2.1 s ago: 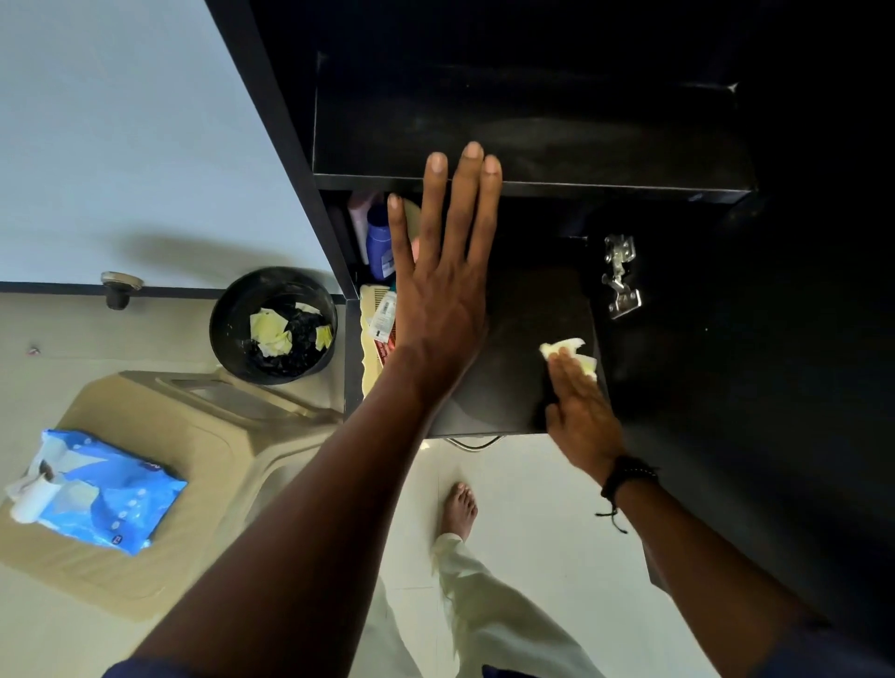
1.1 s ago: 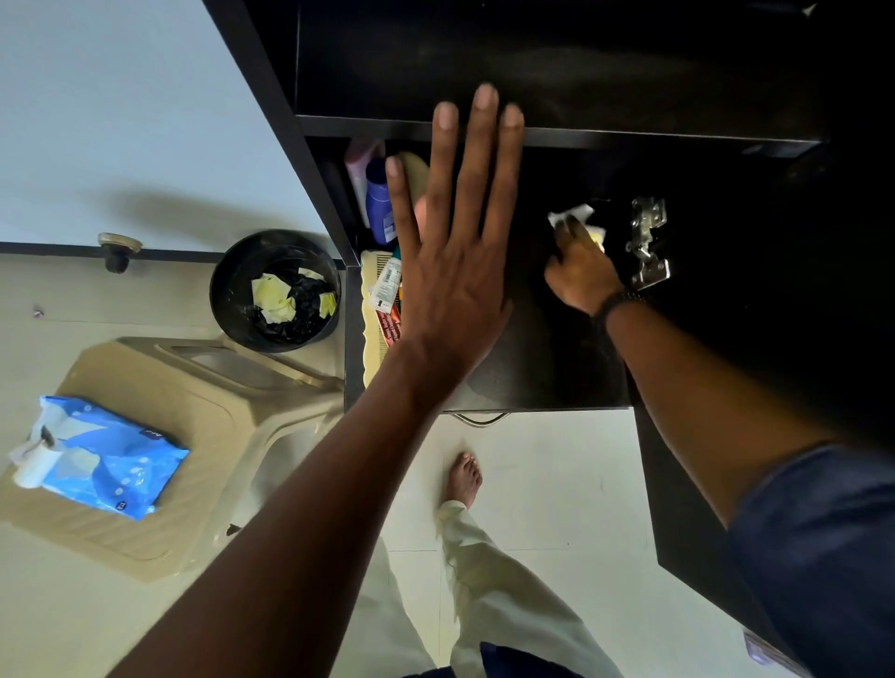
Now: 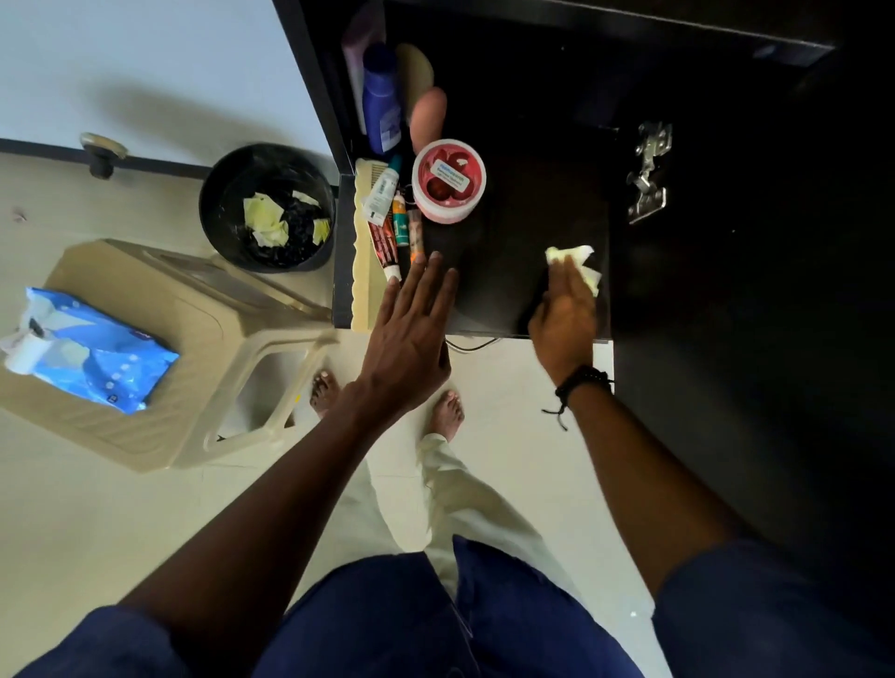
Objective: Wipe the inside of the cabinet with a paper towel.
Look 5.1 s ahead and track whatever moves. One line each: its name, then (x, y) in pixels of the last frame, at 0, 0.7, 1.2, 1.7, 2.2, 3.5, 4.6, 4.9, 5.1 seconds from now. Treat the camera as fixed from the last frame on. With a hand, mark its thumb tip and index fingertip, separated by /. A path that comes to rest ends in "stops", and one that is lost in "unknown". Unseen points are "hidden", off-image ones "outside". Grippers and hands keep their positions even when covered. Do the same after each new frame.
pale yellow paper towel: (575, 264) (475, 278) (509, 267) (461, 293) (461, 296) outside stops
round jar with red lid: (449, 180) (449, 180) (449, 180) (449, 180) (449, 180) (445, 179) (595, 145) stops
bunch of comb and small tubes: (383, 235) (383, 235) (383, 235) (383, 235) (383, 235) (383, 235) (392, 231) (401, 230) (433, 237)
left hand: (434, 337)/(448, 267) (416, 372)/(426, 304) (419, 374)/(424, 308) (373, 371)/(363, 305) (366, 365)/(354, 301) (405, 275)/(374, 217) (393, 250)/(362, 211) (400, 251)/(401, 229) (435, 260)/(444, 239)
right hand: (549, 300)/(555, 265) (498, 320)/(475, 280) (499, 298)/(498, 271) (471, 329)/(454, 294) (469, 320)/(460, 299) (456, 246)/(463, 166) (451, 202)/(472, 167) (408, 234)/(421, 225) (429, 248)/(443, 239)

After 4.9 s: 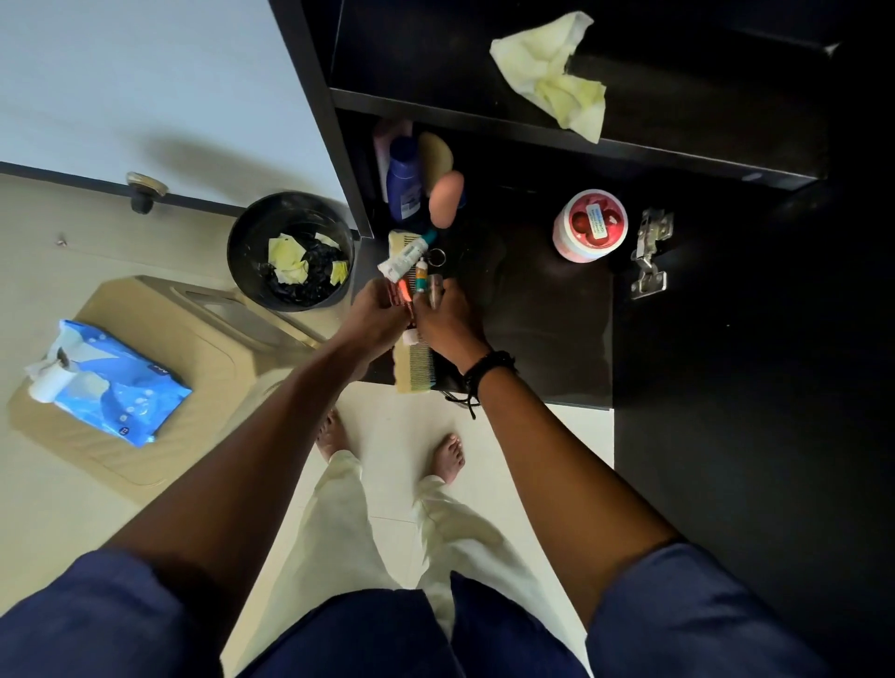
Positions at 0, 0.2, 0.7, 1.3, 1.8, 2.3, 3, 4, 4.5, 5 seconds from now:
bunch of comb and small tubes: (413, 296) (442, 305) (571, 313) (569, 322) stops
blue Nivea lotion bottle: (404, 179) (404, 179) (404, 179) (404, 179) hidden hidden hidden (530, 234) (554, 199) (546, 208)
small peach tube: (445, 200) (445, 200) (445, 200) (445, 200) (442, 184) (463, 202) (560, 219) (566, 230) (577, 214) (573, 218)
pale yellow tube: (435, 155) (435, 155) (435, 155) (435, 155) (451, 160) (469, 165) (565, 185) (595, 178) (592, 190) (598, 178)
left hand: (410, 314)/(413, 292) (443, 324)/(453, 303) (572, 336)/(590, 323) (462, 243)/(446, 175) unknown
right hand: (419, 297)/(432, 287) (438, 311)/(452, 301) (571, 326)/(592, 301) (479, 258)/(511, 209) (422, 182)/(427, 164) (459, 188)/(474, 147) (562, 197)/(594, 158) (535, 242)/(572, 198) (557, 198)/(580, 184) (547, 211)/(585, 180)

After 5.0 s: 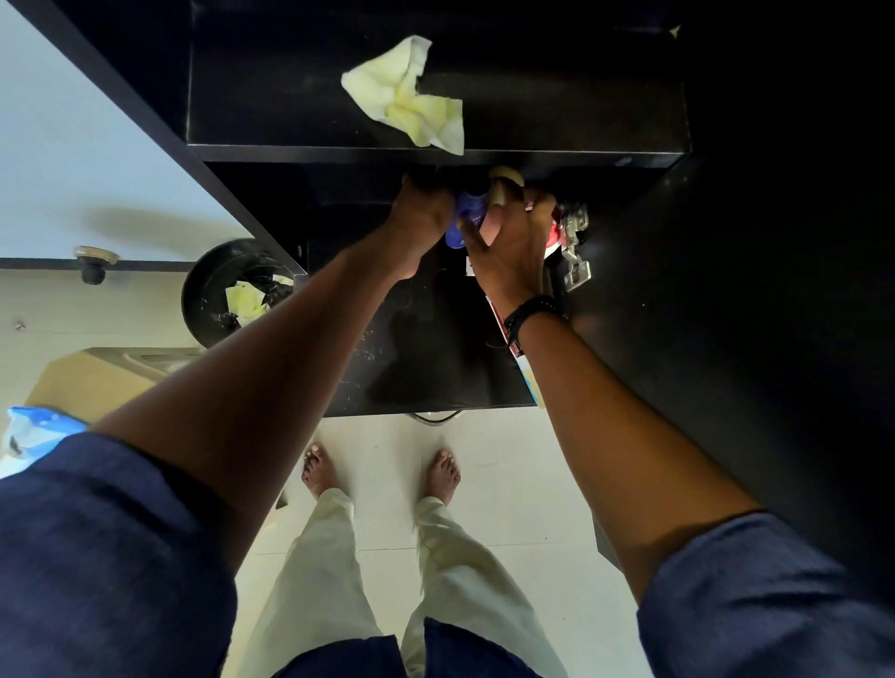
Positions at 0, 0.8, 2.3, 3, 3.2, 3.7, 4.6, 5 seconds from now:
pale yellow paper towel: (404, 95) (402, 95) (368, 216) (405, 268) (325, 372) (322, 369) (369, 368) (321, 330)
left hand: (448, 177)/(441, 176) (367, 214)/(372, 220) (287, 344)/(285, 332) (283, 355)/(294, 345) (277, 357)/(292, 351) (252, 365)/(270, 373) (242, 355)/(274, 368) (248, 365)/(281, 372)
right hand: (462, 222)/(493, 186) (405, 142)/(434, 122) (373, 256)/(370, 221) (385, 317)/(390, 283) (324, 422)/(307, 391) (318, 416)/(300, 387) (381, 406)/(371, 369) (320, 372)/(311, 343)

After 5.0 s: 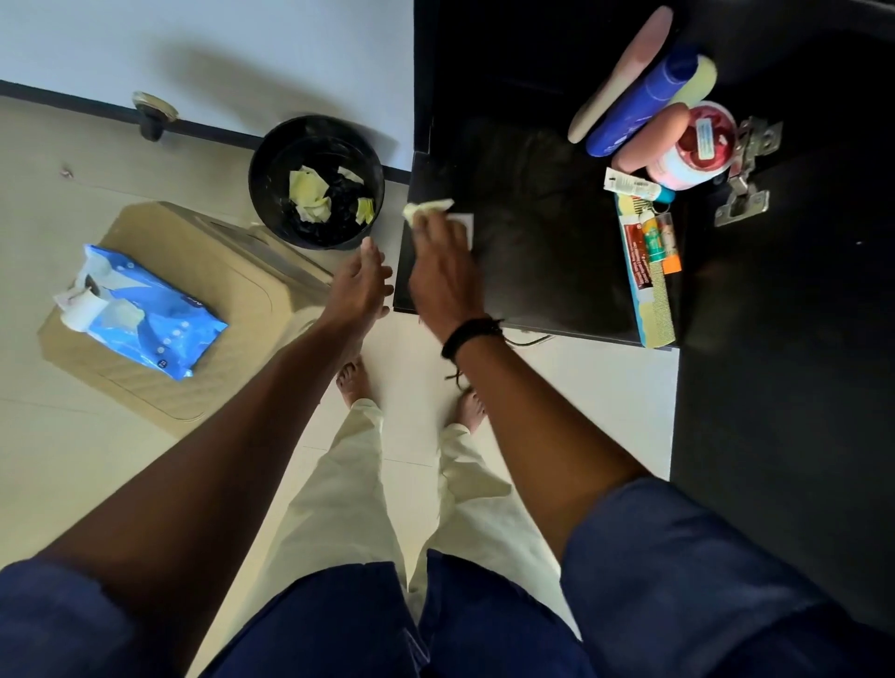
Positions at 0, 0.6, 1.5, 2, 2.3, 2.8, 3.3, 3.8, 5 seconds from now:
pale yellow paper towel: (438, 218) (415, 253) (582, 232) (535, 173) (471, 160) (464, 177) (437, 231) (451, 198) (599, 242)
left hand: (367, 238)/(388, 256) (372, 244)/(398, 265) (393, 213)/(433, 236) (398, 166)/(438, 201) (394, 139)/(432, 189) (387, 164)/(420, 200) (390, 176)/(428, 210) (392, 189)/(429, 216) (401, 241)/(428, 281)
right hand: (437, 262)/(426, 230) (420, 316)/(405, 273) (575, 276)/(587, 238) (521, 204)/(527, 164) (469, 179)/(464, 146) (448, 204)/(438, 173) (433, 256)/(426, 223) (444, 243)/(436, 223) (597, 267)/(595, 244)

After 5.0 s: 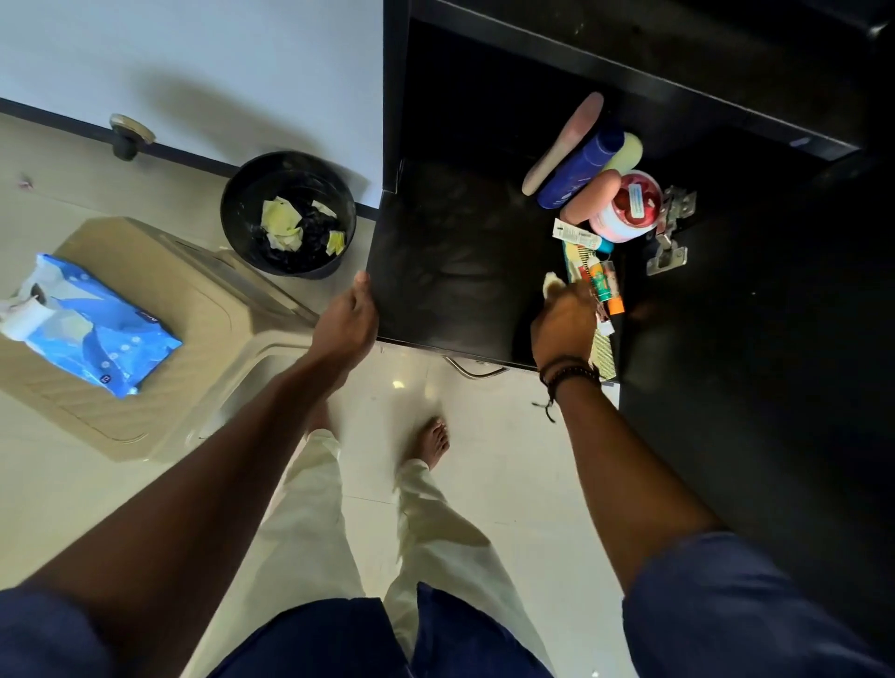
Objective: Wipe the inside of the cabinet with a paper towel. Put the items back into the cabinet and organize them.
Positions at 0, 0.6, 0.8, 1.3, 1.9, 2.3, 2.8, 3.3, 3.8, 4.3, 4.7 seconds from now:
pale yellow paper towel: (555, 287) (477, 297) (623, 144) (472, 43) (373, 210) (335, 190) (313, 207) stops
blue Nivea lotion bottle: (579, 168) (579, 168) (579, 168) (579, 168) (579, 168) (579, 168) (579, 168) (579, 168) (579, 168) (581, 163) (567, 185)
left hand: (362, 269)/(388, 309) (370, 245)/(401, 271) (408, 172)/(432, 198) (374, 162)/(406, 206) (255, 127)/(281, 141) (135, 155)/(145, 148) (190, 184)/(201, 188) (443, 243)/(446, 245) (558, 182)/(546, 127) (592, 155)/(580, 138) (590, 149)/(581, 128)
right hand: (545, 305)/(545, 285) (513, 303)/(501, 283) (693, 151)/(693, 101) (508, 24)/outside (292, 146)/(275, 142) (234, 118)/(234, 103) (297, 212)/(315, 169) (490, 264)/(512, 239) (607, 173)/(621, 161) (599, 166)/(601, 146) (579, 177)/(586, 152)

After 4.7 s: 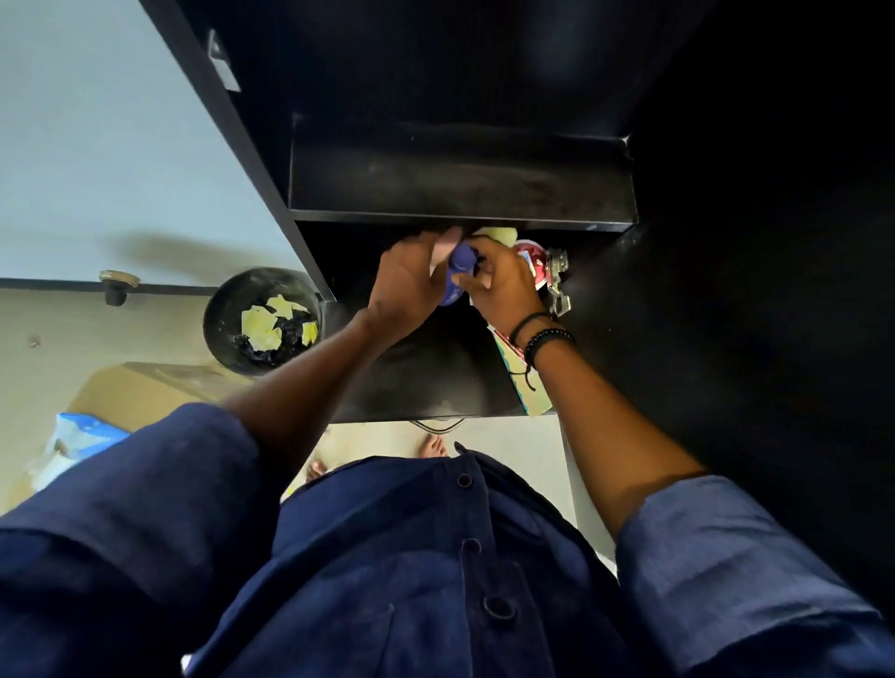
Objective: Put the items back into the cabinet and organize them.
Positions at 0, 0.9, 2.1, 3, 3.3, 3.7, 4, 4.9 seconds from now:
blue Nivea lotion bottle: (459, 273) outside hidden hidden hidden hidden hidden hidden
pale pink lotion bottle: (445, 247) outside hidden hidden hidden hidden hidden hidden

